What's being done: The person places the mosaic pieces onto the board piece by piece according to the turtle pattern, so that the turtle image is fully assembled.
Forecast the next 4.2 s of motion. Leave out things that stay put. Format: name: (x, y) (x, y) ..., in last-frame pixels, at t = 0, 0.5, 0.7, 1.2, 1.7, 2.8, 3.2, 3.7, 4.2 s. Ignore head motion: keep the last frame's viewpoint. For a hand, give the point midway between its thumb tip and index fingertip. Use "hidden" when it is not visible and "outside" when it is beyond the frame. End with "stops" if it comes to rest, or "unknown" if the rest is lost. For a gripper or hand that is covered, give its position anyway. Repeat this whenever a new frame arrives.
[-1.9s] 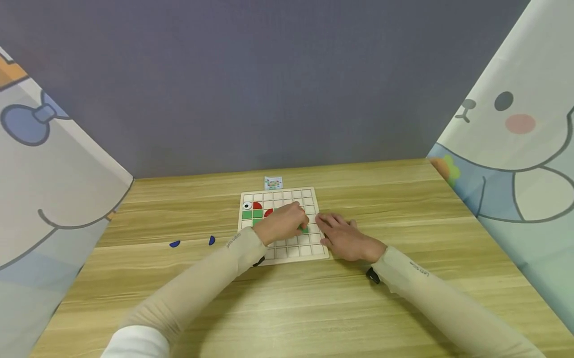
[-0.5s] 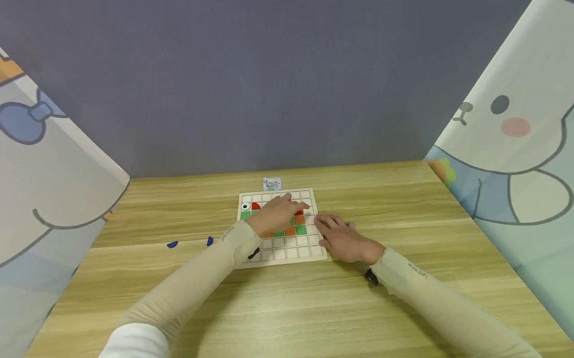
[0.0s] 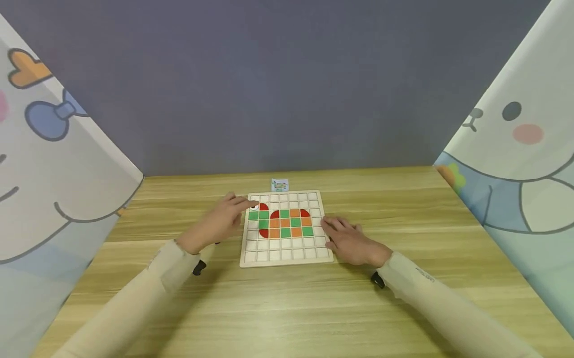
blue semicircle tile: hidden (181, 241) (181, 241) (183, 240) (185, 239) (273, 244) stops
left hand: (244, 211) (188, 240) (176, 248) (177, 248) (179, 244) (273, 248) (271, 249) (270, 241) (265, 234)

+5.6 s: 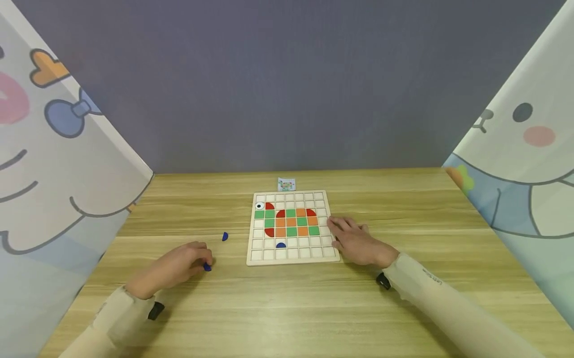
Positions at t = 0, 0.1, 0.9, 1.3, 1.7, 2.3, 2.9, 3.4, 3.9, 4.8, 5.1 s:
blue semicircle tile: (207, 267) (209, 267) (215, 263) (245, 251) (283, 241) (309, 243) (319, 243) stops
left hand: (201, 276) (202, 276) (209, 271) (243, 258) (282, 248) (303, 247) (314, 247) (290, 233) (232, 234) (223, 240) (223, 240)

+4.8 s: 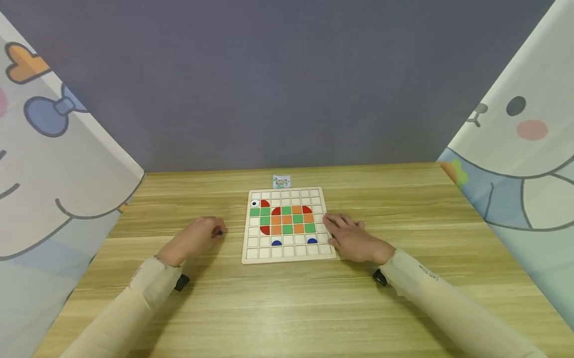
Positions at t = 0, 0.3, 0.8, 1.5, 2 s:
blue semicircle tile: (220, 235) (221, 233) (222, 234) (226, 236) (235, 240)
left hand: (217, 240) (218, 240) (219, 242) (225, 241) (231, 245)

